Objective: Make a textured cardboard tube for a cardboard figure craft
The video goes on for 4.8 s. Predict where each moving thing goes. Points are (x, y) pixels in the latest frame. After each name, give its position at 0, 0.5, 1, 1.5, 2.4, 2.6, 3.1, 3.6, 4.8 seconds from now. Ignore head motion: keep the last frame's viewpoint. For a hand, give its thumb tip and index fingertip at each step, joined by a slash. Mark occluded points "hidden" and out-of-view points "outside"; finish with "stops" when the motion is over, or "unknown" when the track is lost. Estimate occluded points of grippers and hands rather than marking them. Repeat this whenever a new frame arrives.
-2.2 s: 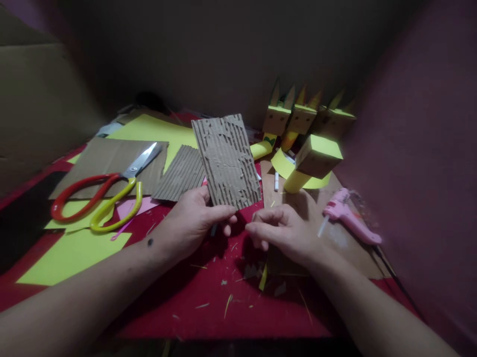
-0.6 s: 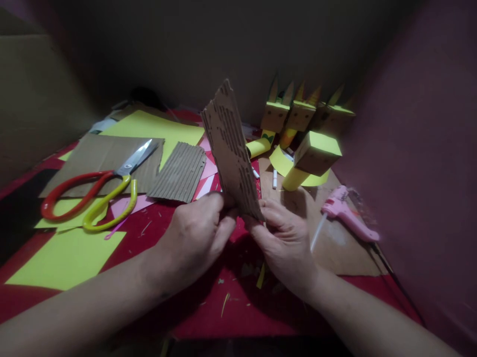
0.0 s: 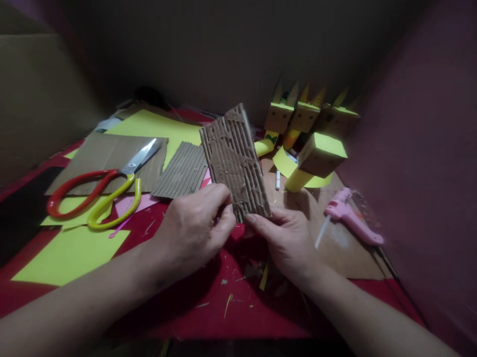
partly peeled corrugated cardboard piece: (235, 164) (236, 168) (240, 172) (235, 179) (232, 169) (234, 173) (239, 179) (232, 176) (237, 177)
left hand: (230, 207)/(229, 218) (231, 205)/(230, 211) (238, 206)/(242, 204) (234, 208)/(235, 210) (230, 211)/(228, 225) (222, 199)/(221, 210) (241, 211)/(240, 212) (220, 189)/(219, 193) (235, 207)/(236, 212)
right hand: (248, 216)/(246, 228) (249, 214)/(249, 228) (250, 212)/(250, 219) (248, 215)/(249, 226) (251, 224)/(240, 231) (247, 216)/(249, 231) (247, 217)/(248, 228) (248, 214)/(252, 227) (246, 222)/(239, 230)

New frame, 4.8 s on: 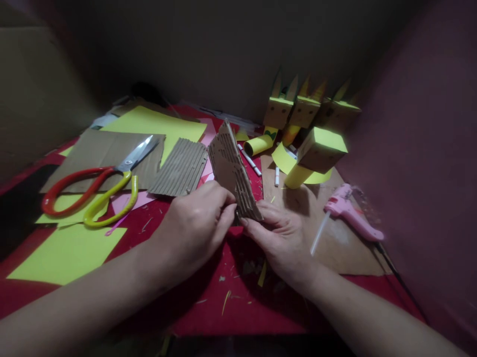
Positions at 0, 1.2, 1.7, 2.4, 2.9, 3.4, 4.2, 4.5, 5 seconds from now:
partly peeled corrugated cardboard piece: (233, 174) (227, 178) (234, 176) (235, 194) (237, 191) (235, 212) (237, 216) (236, 220) (239, 212)
left hand: (231, 204)/(232, 209) (195, 167)/(195, 173) (200, 177)/(209, 176) (231, 191)/(229, 167) (229, 196)/(233, 187) (234, 201)/(238, 195) (235, 199)/(235, 202) (233, 202)/(230, 211) (229, 198)/(224, 204)
right hand: (242, 219)/(235, 227) (245, 217)/(249, 231) (250, 208)/(254, 217) (256, 206)/(251, 200) (252, 206)/(247, 198) (249, 222)/(236, 197) (247, 224)/(235, 200) (246, 220)/(235, 203) (253, 210)/(244, 192)

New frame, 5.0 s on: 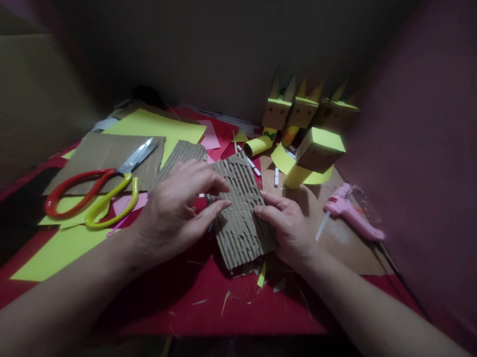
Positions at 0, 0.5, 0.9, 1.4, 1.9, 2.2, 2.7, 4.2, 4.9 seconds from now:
partly peeled corrugated cardboard piece: (238, 211) (237, 213) (236, 221) (236, 217) (234, 222) (246, 206) (239, 213) (244, 210) (240, 214)
left hand: (228, 198)/(223, 203) (232, 199)/(231, 196) (230, 201)/(224, 208) (232, 200)/(230, 201) (228, 201)/(221, 211) (222, 203)/(217, 215) (226, 195)/(226, 194) (229, 211)/(225, 222) (238, 205)/(239, 205)
right hand: (252, 210)/(243, 192) (248, 215)/(239, 189) (246, 222)/(234, 195) (248, 218)/(237, 192) (248, 218)/(238, 192) (259, 204)/(250, 182) (252, 213)/(244, 185) (256, 206)/(250, 183) (253, 212)/(248, 185)

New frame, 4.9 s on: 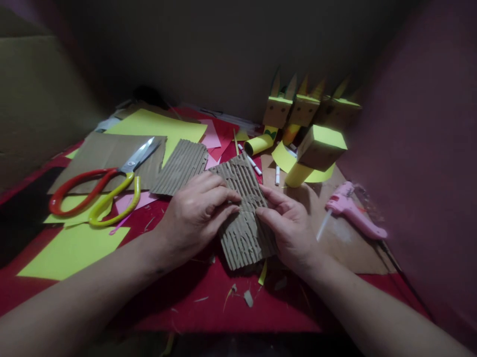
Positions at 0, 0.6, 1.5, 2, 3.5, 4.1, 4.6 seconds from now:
left hand: (239, 203)/(240, 204) (238, 200)/(240, 198) (231, 196)/(232, 194) (236, 201)/(235, 202) (237, 205)/(235, 205) (241, 205)/(241, 213) (237, 199)/(231, 167)
right hand: (255, 210)/(250, 183) (256, 209)/(250, 182) (260, 203)/(257, 181) (256, 208)/(255, 186) (259, 206)/(257, 184) (260, 209)/(257, 184) (250, 213)/(247, 195)

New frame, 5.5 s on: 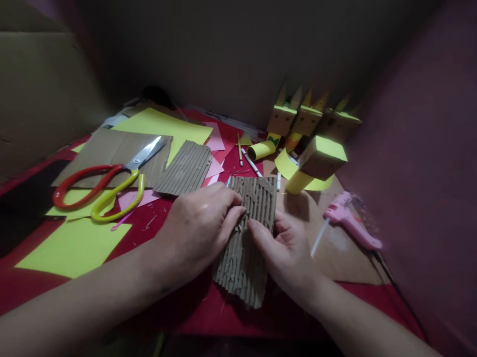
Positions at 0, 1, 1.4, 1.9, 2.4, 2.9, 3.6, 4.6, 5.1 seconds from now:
partly peeled corrugated cardboard piece: (245, 238) (259, 218) (258, 218) (262, 211) (264, 207) (259, 214) (257, 198) (263, 264) outside
left hand: (240, 205)/(241, 209) (240, 186)/(241, 199) (220, 175)/(219, 186) (229, 178)/(240, 179) (244, 184)/(236, 180) (247, 186)/(243, 196) (259, 198)/(252, 206) (193, 181)/(202, 189) unknown
right hand: (250, 220)/(244, 221) (265, 202)/(263, 216) (266, 201)/(259, 199) (271, 193)/(266, 187) (273, 190)/(269, 183) (264, 203)/(256, 193) (258, 210)/(253, 196) (257, 281)/(251, 244) outside/(261, 340)

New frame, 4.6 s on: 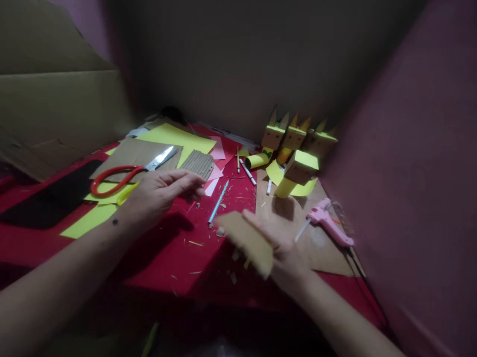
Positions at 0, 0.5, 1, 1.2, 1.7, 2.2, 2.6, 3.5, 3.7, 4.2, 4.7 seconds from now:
partly peeled corrugated cardboard piece: (247, 241) (247, 301) (224, 275) (213, 263) (250, 194) (261, 189) (256, 196) (251, 177) (244, 176) (242, 175) (238, 173)
left hand: (199, 177)/(205, 184) (114, 184)/(135, 196) (82, 161)/(105, 174) (132, 164)/(144, 178) (244, 208)/(240, 212) (240, 213)/(234, 217) (241, 213)/(236, 221) (241, 209)/(237, 215) (239, 206)/(234, 214) (236, 198)/(226, 211) (234, 201)/(225, 205)
right hand: (242, 257)/(238, 224) (233, 318)/(237, 276) outside (199, 290)/(194, 247) (250, 180)/(252, 174) (263, 175)/(263, 175) (250, 188)/(254, 179) (240, 195)/(241, 192) (238, 195)/(238, 201) (239, 195)/(235, 203) (235, 199)/(232, 209)

